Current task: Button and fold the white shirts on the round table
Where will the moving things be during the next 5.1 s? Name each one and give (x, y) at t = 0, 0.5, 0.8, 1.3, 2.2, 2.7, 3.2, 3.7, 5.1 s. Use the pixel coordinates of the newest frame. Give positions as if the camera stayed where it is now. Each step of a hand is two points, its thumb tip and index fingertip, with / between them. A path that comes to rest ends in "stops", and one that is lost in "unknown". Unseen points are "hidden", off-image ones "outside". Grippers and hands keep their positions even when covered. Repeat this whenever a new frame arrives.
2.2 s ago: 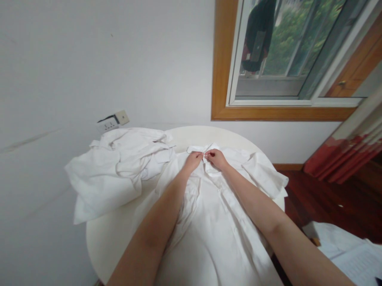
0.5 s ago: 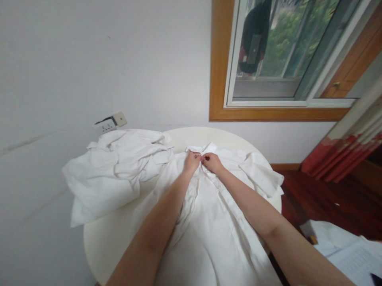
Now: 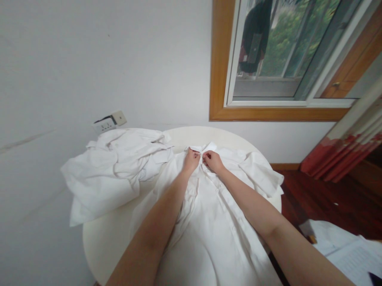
white button-up shirt: (207, 213) (209, 212) (209, 212) (209, 212) (208, 211) (207, 211) (207, 212) (208, 209) (206, 198)
left hand: (198, 155)/(197, 151) (199, 157)/(199, 152) (200, 156)/(199, 152) (200, 157)/(201, 152) (199, 155)/(199, 150) (199, 154)/(198, 153) (196, 152)/(193, 155) (202, 168)/(199, 166) (197, 161)/(196, 155)
right hand: (205, 157)/(202, 157) (206, 157)/(204, 158) (205, 156)/(203, 157) (204, 155)/(203, 156) (206, 155)/(204, 156) (207, 156)/(203, 151) (209, 157)/(208, 156) (211, 156)/(209, 153) (223, 167)/(221, 162)

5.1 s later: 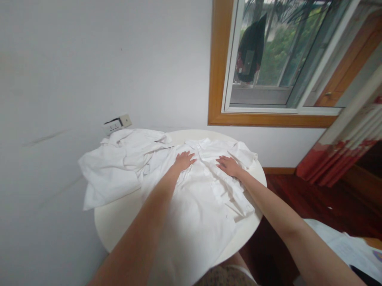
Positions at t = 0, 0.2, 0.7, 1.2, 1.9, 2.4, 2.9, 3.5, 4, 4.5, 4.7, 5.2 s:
right hand: (218, 165)/(216, 161) (212, 158)/(212, 158) (202, 159)/(204, 158) (205, 155)/(203, 156) (204, 156)/(202, 157) (204, 156)/(202, 156) (204, 156)/(201, 156) (203, 157)/(201, 155) (203, 158)/(201, 157) (203, 157)/(200, 156) (203, 157)/(201, 156) (203, 157)/(201, 160)

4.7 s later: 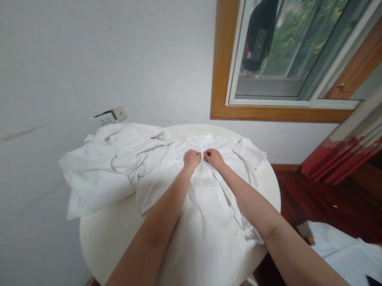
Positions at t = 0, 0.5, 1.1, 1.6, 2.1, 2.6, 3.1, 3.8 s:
left hand: (199, 153)/(199, 156) (198, 153)/(198, 156) (200, 155)/(200, 154) (200, 153)/(201, 153) (201, 154)/(202, 153) (201, 154)/(201, 153) (202, 155)/(202, 154) (199, 162)/(202, 153)

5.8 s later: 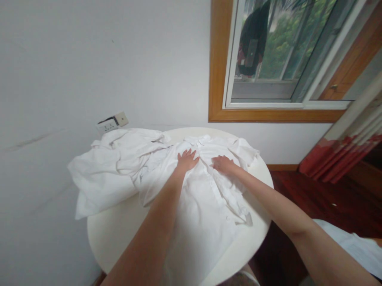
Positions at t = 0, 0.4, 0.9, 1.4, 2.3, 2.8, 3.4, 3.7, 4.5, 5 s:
left hand: (199, 157)/(196, 151) (200, 162)/(198, 158) (203, 168)/(203, 161) (203, 167)/(204, 162) (204, 165)/(204, 166) (204, 164)/(204, 166) (203, 164)/(204, 165) stops

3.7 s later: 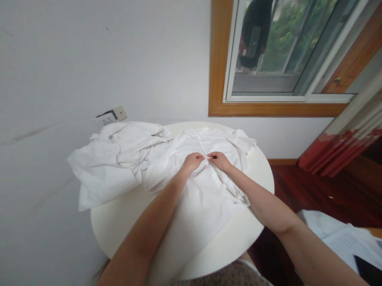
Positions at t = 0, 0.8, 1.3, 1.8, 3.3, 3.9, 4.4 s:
white button-up shirt: (199, 176) (198, 176) (199, 176) (199, 177) (199, 170) (198, 168) (198, 167)
left hand: (203, 158)/(204, 159) (203, 155)/(203, 161) (201, 156)/(202, 159) (200, 155)/(201, 159) (202, 159)/(200, 152) (198, 158)/(202, 156) (209, 173)/(212, 164)
right hand: (209, 160)/(205, 159) (206, 159)/(204, 159) (206, 159)/(204, 159) (204, 154)/(205, 158) (215, 155)/(220, 148) (220, 152)/(219, 154) (220, 165)/(222, 167)

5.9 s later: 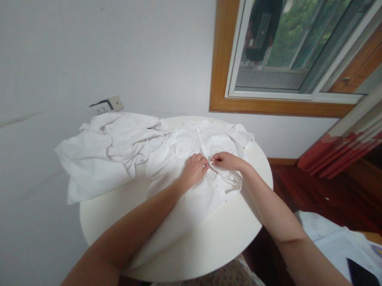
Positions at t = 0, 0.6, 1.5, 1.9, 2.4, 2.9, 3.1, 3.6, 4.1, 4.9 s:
left hand: (209, 167)/(207, 166) (206, 163)/(206, 166) (206, 163)/(206, 166) (205, 163)/(205, 166) (205, 161)/(205, 169) (203, 163)/(203, 169) (204, 163)/(202, 169) (202, 161)/(203, 167) (199, 157)/(202, 161) (198, 153)/(198, 153)
right hand: (215, 164)/(212, 167) (214, 165)/(211, 166) (211, 165)/(210, 166) (209, 165)/(209, 165) (208, 164)/(208, 169) (209, 168)/(207, 167) (210, 167)/(209, 167) (207, 164)/(209, 168) (202, 157)/(203, 163) (203, 150)/(202, 157)

